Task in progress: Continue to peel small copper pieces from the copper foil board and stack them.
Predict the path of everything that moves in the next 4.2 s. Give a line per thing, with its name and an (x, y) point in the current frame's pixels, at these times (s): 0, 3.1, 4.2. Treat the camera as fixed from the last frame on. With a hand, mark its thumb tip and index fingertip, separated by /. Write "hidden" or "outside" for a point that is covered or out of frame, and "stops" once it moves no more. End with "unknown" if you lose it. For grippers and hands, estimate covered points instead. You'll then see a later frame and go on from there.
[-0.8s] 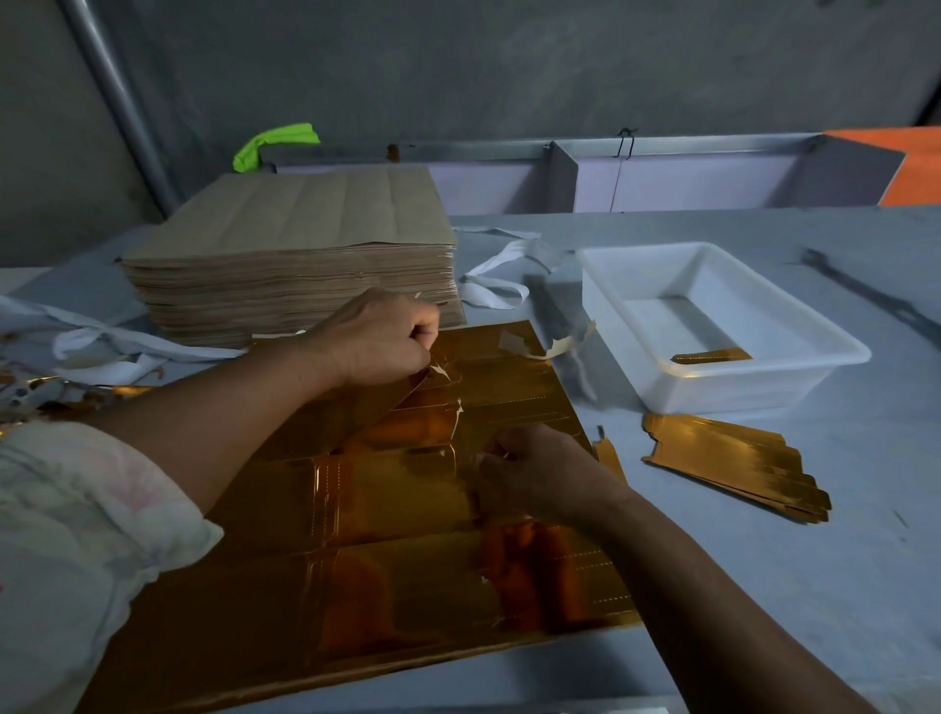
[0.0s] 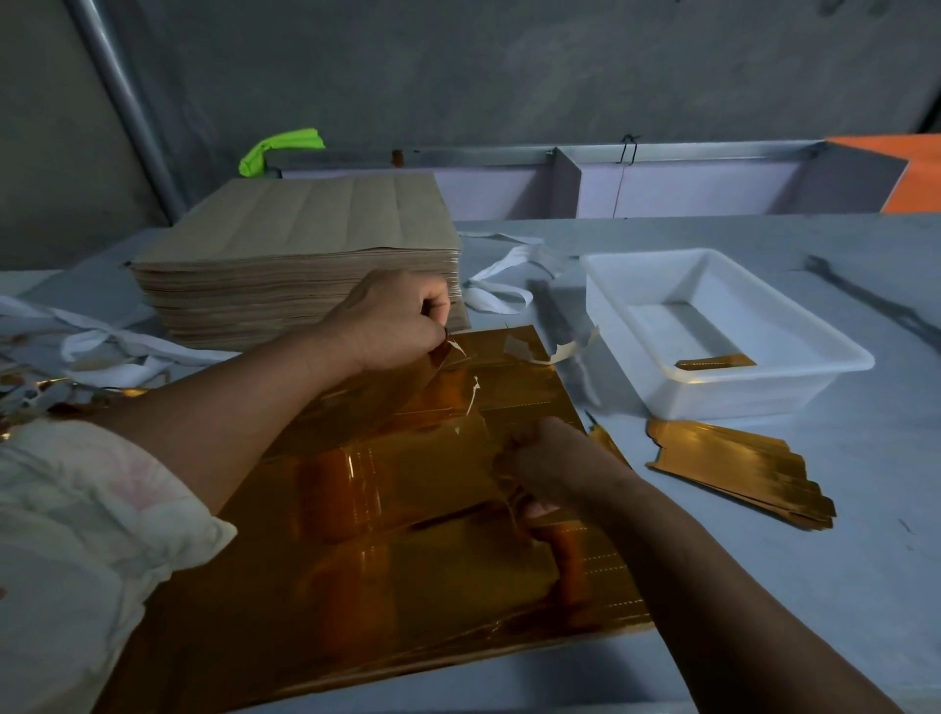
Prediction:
bunch of copper foil pieces: hidden (550, 429) (501, 465)
left hand: (432, 333)/(445, 328) (504, 564)/(472, 454) (478, 541)/(435, 415)
right hand: (491, 462)/(493, 472) (583, 401)/(584, 404) (502, 434)/(509, 439)

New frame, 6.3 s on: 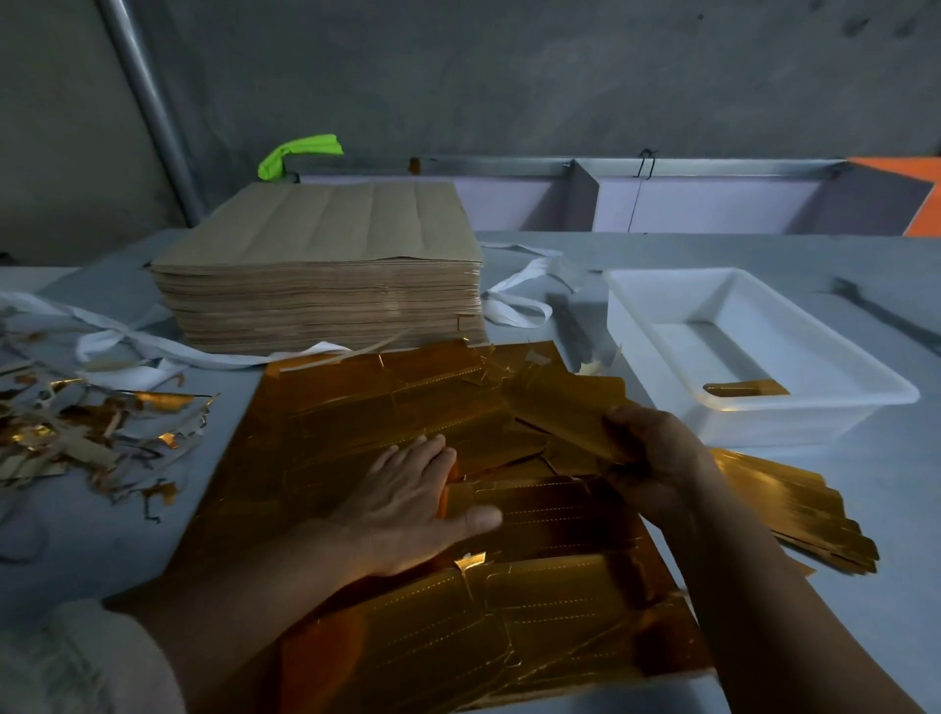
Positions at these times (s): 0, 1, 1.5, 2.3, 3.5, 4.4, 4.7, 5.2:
die-cut copper foil sheet: (412, 508) (401, 503) (397, 505) (380, 496) (367, 471) (360, 471) stops
bunch of copper foil pieces: (570, 415) (478, 431) (485, 427) (519, 390) (448, 402) (453, 403) (462, 399) (484, 368)
left hand: (493, 521)/(456, 443) (454, 491)/(417, 401) (455, 493)/(417, 401) (456, 486)/(419, 404) (436, 436)/(393, 370) stops
right hand: (595, 418)/(597, 420) (505, 412)/(513, 403) (509, 420)/(516, 417) (544, 399)/(552, 403) (486, 374)/(486, 378) (475, 386)/(487, 387) (490, 383)/(496, 385) (516, 363)/(522, 362)

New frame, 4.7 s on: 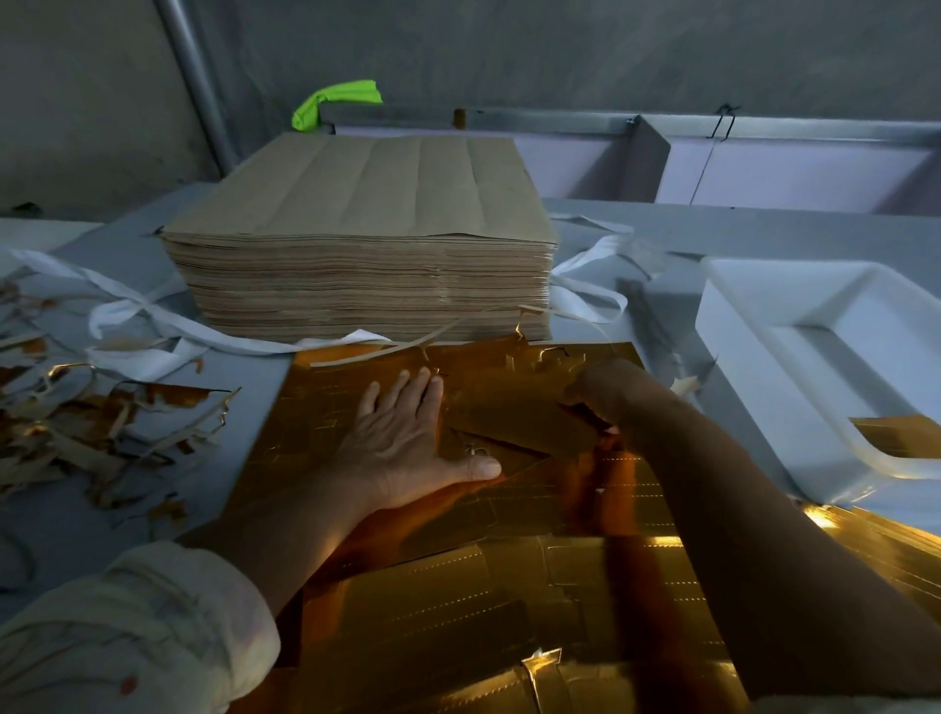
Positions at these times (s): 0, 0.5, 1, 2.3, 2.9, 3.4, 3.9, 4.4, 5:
die-cut copper foil sheet: (404, 523) (402, 530) (398, 525) (407, 495) (415, 543) (429, 565) stops
bunch of copper foil pieces: (522, 412) (550, 377) (537, 362) (520, 374) (640, 422) (705, 433) (674, 454) (673, 498) (701, 514)
thin foil offcut strip: hidden (393, 361) (393, 361) hidden (539, 385) (612, 363) (600, 362) (588, 363) (584, 361)
left hand: (497, 468)/(439, 372) (496, 469)/(439, 373) (486, 407)/(443, 378) (465, 404)/(420, 355) (466, 406)/(419, 357) (477, 371)/(450, 325) (587, 426)/(585, 421) (563, 428)/(567, 440) (557, 400)/(563, 445)
right hand: (558, 395)/(565, 399) (593, 374)/(600, 372) (565, 364)/(572, 364) (551, 360)/(557, 344) (682, 421)/(673, 411) (755, 423)/(766, 401) (727, 448)/(730, 432) (729, 483)/(733, 473) (762, 494)/(767, 481)

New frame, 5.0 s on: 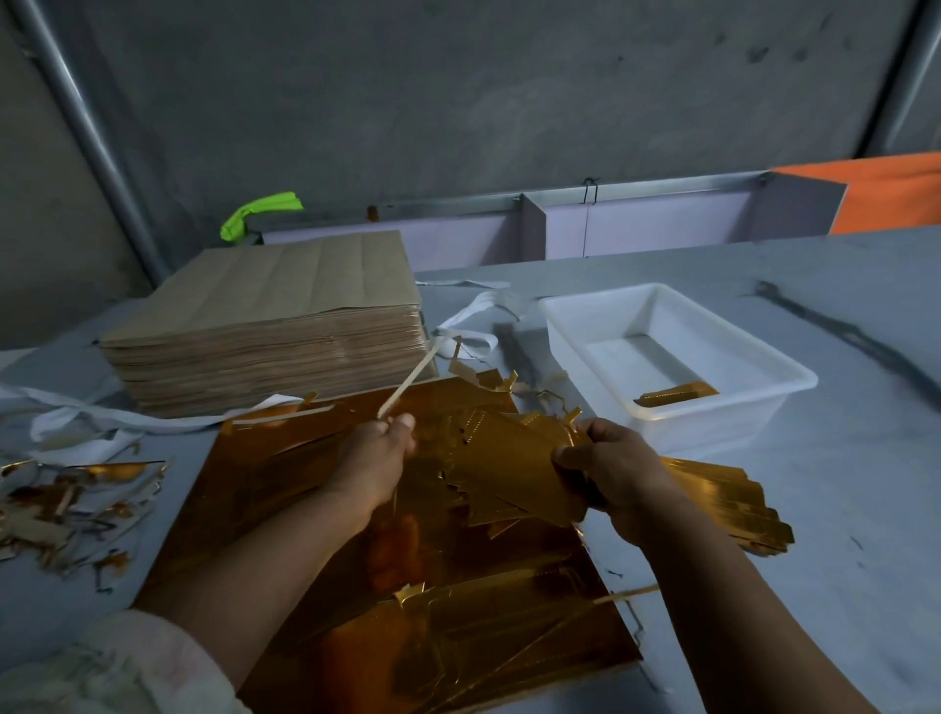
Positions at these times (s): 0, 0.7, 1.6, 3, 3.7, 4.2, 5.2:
bunch of copper foil pieces: (515, 468) (504, 478) (493, 502) (465, 421) (499, 422) (516, 434) (520, 451)
thin foil offcut strip: (412, 377) (421, 367) (484, 407) stops
left hand: (407, 409)/(416, 440) (422, 390)/(419, 412) (367, 377)/(377, 381) (456, 425)/(448, 417) (497, 422)/(484, 420) (482, 407)/(495, 422) (485, 393)/(509, 431)
right hand: (548, 445)/(551, 436) (533, 455)/(532, 446) (523, 471)/(523, 456) (600, 381)/(576, 401) (525, 408)/(491, 430) (573, 407)/(552, 423) (552, 405)/(541, 411)

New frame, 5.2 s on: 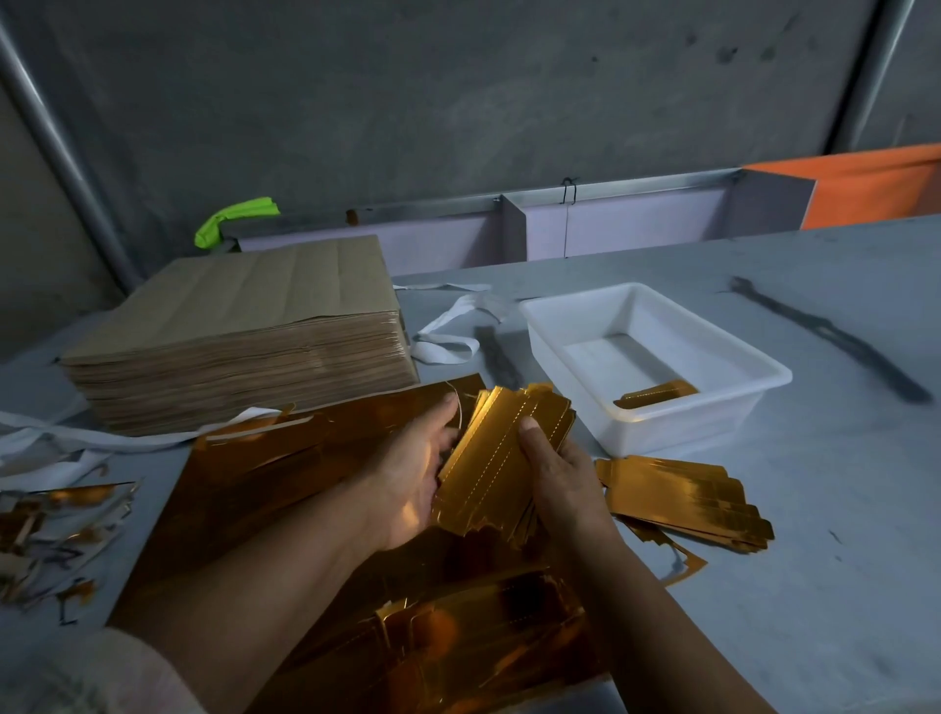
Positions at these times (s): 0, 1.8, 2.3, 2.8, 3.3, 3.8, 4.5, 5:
die-cut copper foil sheet: (301, 567) (301, 567) (301, 567) (301, 567) (301, 567) (309, 604) (334, 603) (366, 565)
bunch of copper foil pieces: (500, 459) (669, 477) (707, 494) (691, 495) stops
bunch of copper foil pieces: hidden hidden hidden hidden hidden hidden (339, 563) (358, 493)
left hand: (462, 402)/(489, 439) (616, 461)/(603, 437) (656, 474)/(642, 461) (596, 431)/(599, 427) (354, 470)/(366, 461) (318, 533)/(331, 517) (309, 509)/(324, 498) (272, 454)/(283, 495)
right hand: (530, 411)/(520, 418) (486, 511)/(475, 507) unknown

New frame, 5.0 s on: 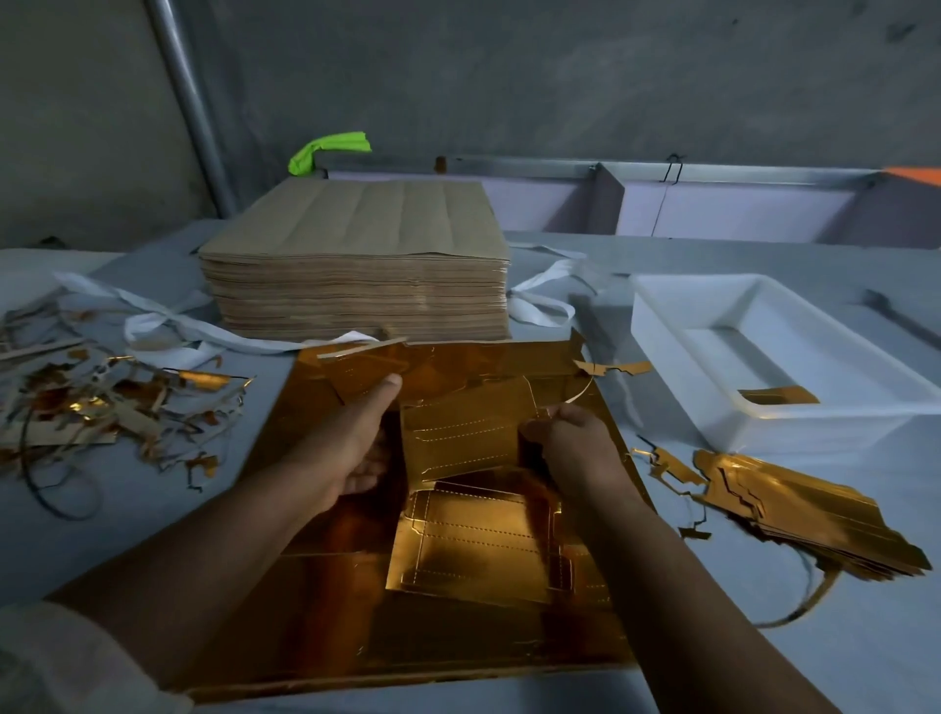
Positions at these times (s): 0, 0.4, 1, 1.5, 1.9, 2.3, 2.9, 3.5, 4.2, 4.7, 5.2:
die-cut copper foil sheet: (441, 501) (437, 486) (435, 485) (419, 464) (409, 452) (391, 386) (398, 396) hidden hidden hidden hidden
bunch of copper foil pieces: (468, 430) (474, 438) (515, 434) (493, 481) (475, 530) (521, 454) (517, 455) (503, 460) (488, 401) (414, 327) (501, 378)
pale jagged foil scrap: hidden hidden hidden hidden hidden (438, 476) (444, 485) (433, 535) (432, 484) (430, 468) (430, 468)
left hand: (393, 376)/(391, 417) (425, 391)/(417, 436) (417, 395)/(420, 435) (399, 393)/(409, 427) (402, 392)/(412, 429) (407, 394)/(410, 428) (439, 387)/(370, 446) (512, 446)/(495, 427) (461, 399)/(455, 384) (406, 337)/(384, 332) (474, 380)/(472, 372)
right hand: (527, 423)/(523, 420) (519, 435)/(515, 434) (565, 447)/(560, 443) (548, 465)/(544, 468) (514, 500)/(524, 504) (557, 459)/(560, 466) (560, 453)/(564, 467) (557, 441)/(547, 454) (557, 438)/(540, 459) (521, 469)/(524, 487) (558, 372)/(551, 380)

